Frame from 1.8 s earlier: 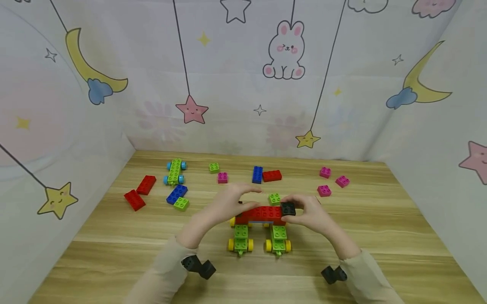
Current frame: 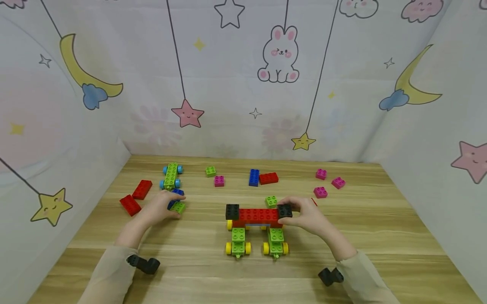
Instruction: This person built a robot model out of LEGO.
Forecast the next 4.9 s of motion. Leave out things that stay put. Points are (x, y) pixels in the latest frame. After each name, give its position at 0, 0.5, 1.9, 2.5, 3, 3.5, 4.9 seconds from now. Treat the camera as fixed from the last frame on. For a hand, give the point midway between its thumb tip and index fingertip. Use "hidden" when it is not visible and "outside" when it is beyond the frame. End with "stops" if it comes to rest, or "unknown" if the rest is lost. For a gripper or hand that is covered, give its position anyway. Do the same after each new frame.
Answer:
lime green 2x2 brick: (179, 207) (179, 209) (209, 192) (243, 200) (250, 205) (252, 210) (252, 212)
left hand: (181, 206) (182, 209) (212, 191) (246, 200) (253, 206) (254, 211) (254, 212)

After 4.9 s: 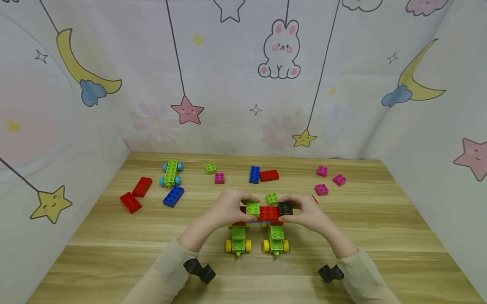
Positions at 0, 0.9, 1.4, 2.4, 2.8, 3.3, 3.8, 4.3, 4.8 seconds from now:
lime green 2x2 brick: (272, 198) (272, 198) (272, 198) (272, 198) (273, 198) (279, 186) (269, 193) (268, 204) (266, 207)
right hand: (273, 209) (280, 193) (274, 191) (265, 196) (266, 196) (272, 186) (262, 192) (261, 203) (259, 207)

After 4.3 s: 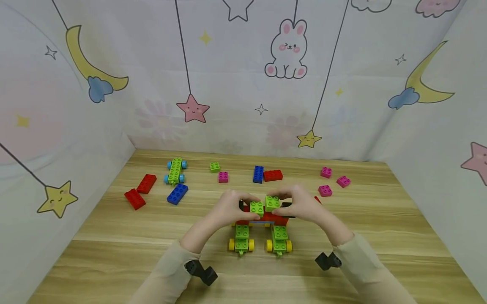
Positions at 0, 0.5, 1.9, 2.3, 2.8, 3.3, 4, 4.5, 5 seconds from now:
left hand: (256, 208) (256, 208) (256, 208) (256, 208) (256, 208) (257, 208) (245, 197) (208, 182) (180, 185)

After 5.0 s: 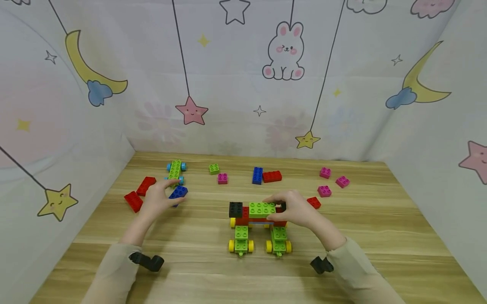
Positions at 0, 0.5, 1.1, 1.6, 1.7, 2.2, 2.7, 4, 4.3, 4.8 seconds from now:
blue 2x4 brick: (178, 196) (177, 195) (177, 196) (179, 196) (179, 196) (179, 196) (185, 191) (245, 188) (255, 194) (260, 196)
left hand: (179, 187) (175, 194) (175, 196) (176, 196) (177, 196) (177, 196) (182, 190) (241, 189) (250, 194) (254, 196)
right hand: (260, 209) (261, 209) (260, 209) (260, 209) (260, 209) (260, 209) (260, 209) (261, 188) (261, 190) (260, 195)

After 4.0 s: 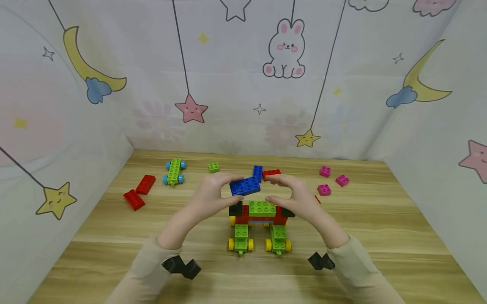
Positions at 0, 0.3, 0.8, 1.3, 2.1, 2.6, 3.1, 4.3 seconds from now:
blue 2x4 brick: (245, 187) (255, 192) (260, 195) (264, 198) (263, 203) stops
left hand: (241, 187) (250, 193) (254, 195) (255, 195) (255, 201) stops
right hand: (261, 187) (261, 189) (260, 193) (263, 197) (263, 202) stops

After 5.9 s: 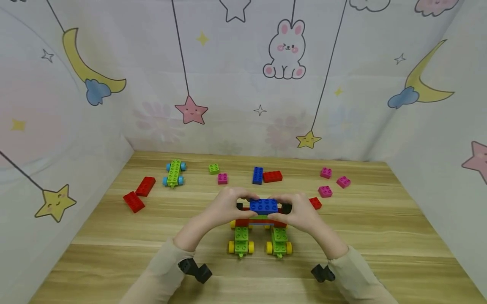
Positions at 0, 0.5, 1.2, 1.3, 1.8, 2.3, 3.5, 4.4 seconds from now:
left hand: (255, 206) (254, 205) (244, 180) (242, 177) (245, 171) (249, 170) (255, 173) (252, 172)

